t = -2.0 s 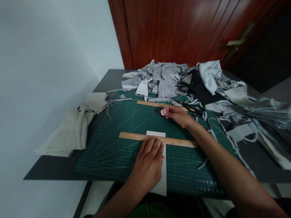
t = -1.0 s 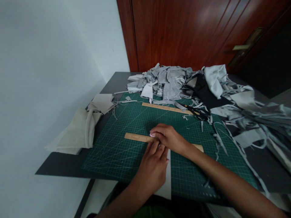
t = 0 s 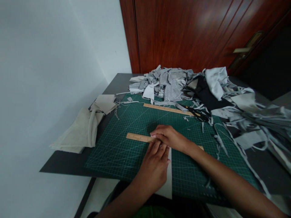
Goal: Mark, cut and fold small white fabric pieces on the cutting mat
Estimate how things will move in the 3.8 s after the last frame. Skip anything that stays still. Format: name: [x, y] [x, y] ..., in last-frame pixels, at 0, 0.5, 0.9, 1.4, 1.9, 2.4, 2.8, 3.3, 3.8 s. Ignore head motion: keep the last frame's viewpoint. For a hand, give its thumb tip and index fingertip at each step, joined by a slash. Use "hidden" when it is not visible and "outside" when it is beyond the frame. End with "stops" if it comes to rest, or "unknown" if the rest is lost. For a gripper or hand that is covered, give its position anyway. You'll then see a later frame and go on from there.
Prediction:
pink tailor's chalk: [153, 136] [158, 136] [170, 138] [176, 127] stops
wooden ruler: [164, 142] [164, 142] [163, 142] [164, 142] [163, 142] [169, 117] [169, 112] [174, 115] [174, 115]
white rectangular fabric piece: [163, 161] [163, 162] [163, 161] [162, 161] [161, 161] [153, 143] [153, 129] [152, 128] [154, 126]
black-handled scissors: [196, 112] [196, 112] [196, 112] [196, 112] [196, 112] [196, 112] [196, 112] [193, 110] [190, 109]
left hand: [169, 161]/[172, 146] [168, 161]/[171, 146] [168, 161]/[171, 147] [171, 162]/[171, 150] [177, 172]/[171, 155] [161, 157]/[166, 145] [157, 133]/[159, 132] [161, 132]/[162, 120] [161, 131]/[165, 111]
right hand: [154, 135]/[150, 138] [160, 137]/[157, 141] [172, 137]/[169, 142] [175, 124]/[173, 128] [172, 151]/[171, 143] [175, 121]/[176, 120] [175, 115]/[174, 116] [200, 116]/[193, 112] [195, 116]/[192, 106]

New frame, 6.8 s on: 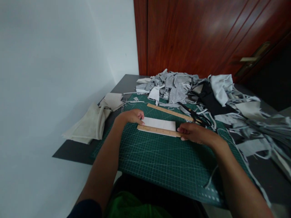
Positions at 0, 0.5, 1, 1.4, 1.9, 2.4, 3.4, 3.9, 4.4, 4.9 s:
white rectangular fabric piece: [158, 126] [158, 126] [158, 126] [158, 127] [158, 127] [158, 127] [158, 125] [158, 127] [158, 126] [156, 133]
left hand: [143, 125]/[142, 120] [143, 125]/[143, 121] [143, 120]/[142, 117] [144, 119]/[144, 118] [143, 123]/[144, 119] [142, 127]/[144, 119] [141, 125]/[143, 118] [144, 123]/[144, 119] [147, 116]/[148, 116] [159, 130]/[161, 127]
right hand: [182, 138]/[180, 136] [180, 131]/[184, 137] [179, 138]/[183, 138] [181, 133]/[185, 134] [180, 137]/[178, 135] [180, 135]/[178, 135] [182, 138]/[180, 135] stops

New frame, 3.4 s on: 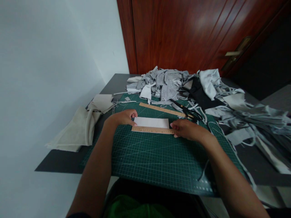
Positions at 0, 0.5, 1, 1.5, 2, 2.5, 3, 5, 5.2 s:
wooden ruler: [165, 131] [167, 132] [167, 132] [166, 134] [167, 135] [168, 137] stops
white rectangular fabric piece: [151, 124] [151, 126] [151, 126] [150, 133] [149, 139] [149, 141] [149, 140] [149, 142] [149, 142]
left hand: [135, 126]/[136, 119] [137, 123]/[137, 120] [139, 116]/[141, 116] [152, 130]/[154, 126] [144, 122]/[140, 124] [139, 127]/[139, 125] [138, 129]/[139, 124] stops
right hand: [176, 135]/[173, 132] [175, 136]/[172, 132] [175, 135]/[173, 132] [176, 136]/[176, 136] [175, 139]/[177, 138] [175, 142]/[177, 140] [176, 141]/[174, 136] unknown

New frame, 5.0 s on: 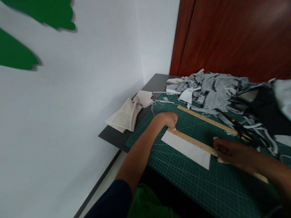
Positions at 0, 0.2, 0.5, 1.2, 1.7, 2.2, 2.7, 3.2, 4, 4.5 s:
wooden ruler: [207, 148] [208, 149] [208, 146] [207, 146] [209, 147] [209, 148] [208, 147] [208, 157] [207, 152] hidden
white rectangular fabric piece: [187, 147] [187, 147] [187, 147] [187, 147] [187, 147] [187, 147] [187, 147] [188, 144] [190, 142] [193, 138]
left hand: [173, 131]/[175, 126] [173, 130]/[175, 125] [173, 128]/[174, 123] [174, 128]/[175, 123] [174, 129]/[176, 124] [174, 130]/[177, 124] [174, 129]/[176, 124] [183, 133]/[184, 127] [187, 137]/[186, 133] [189, 134]/[188, 132]

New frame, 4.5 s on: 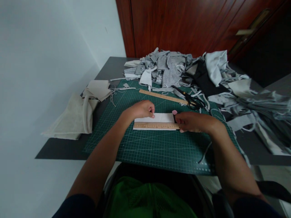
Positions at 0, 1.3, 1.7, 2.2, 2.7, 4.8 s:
wooden ruler: hidden [169, 128] [170, 129] [168, 126] [169, 126] [177, 103]
left hand: [153, 118]/[152, 116] [153, 119]/[152, 116] [153, 120]/[153, 116] [153, 118]/[152, 115] [152, 117]/[152, 114] [163, 122]/[161, 115]

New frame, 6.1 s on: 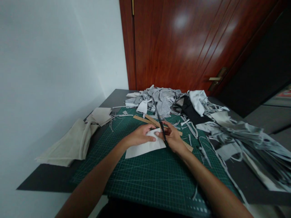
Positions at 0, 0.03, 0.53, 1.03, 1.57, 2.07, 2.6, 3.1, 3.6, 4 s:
white rectangular fabric piece: [145, 144] [146, 143] [167, 129] [157, 133] [147, 125] [130, 114] stops
black-handled scissors: [161, 123] [161, 122] [180, 116] [174, 116] [172, 116] [151, 132] [147, 135] stops
left hand: [158, 140]/[159, 130] [158, 138]/[158, 128] [177, 162]/[179, 158] unknown
right hand: [155, 135]/[160, 124] [156, 135]/[160, 123] [175, 120]/[173, 118] [167, 126]/[169, 118] [166, 127]/[167, 118] [152, 144]/[149, 133] [146, 151]/[145, 137] stops

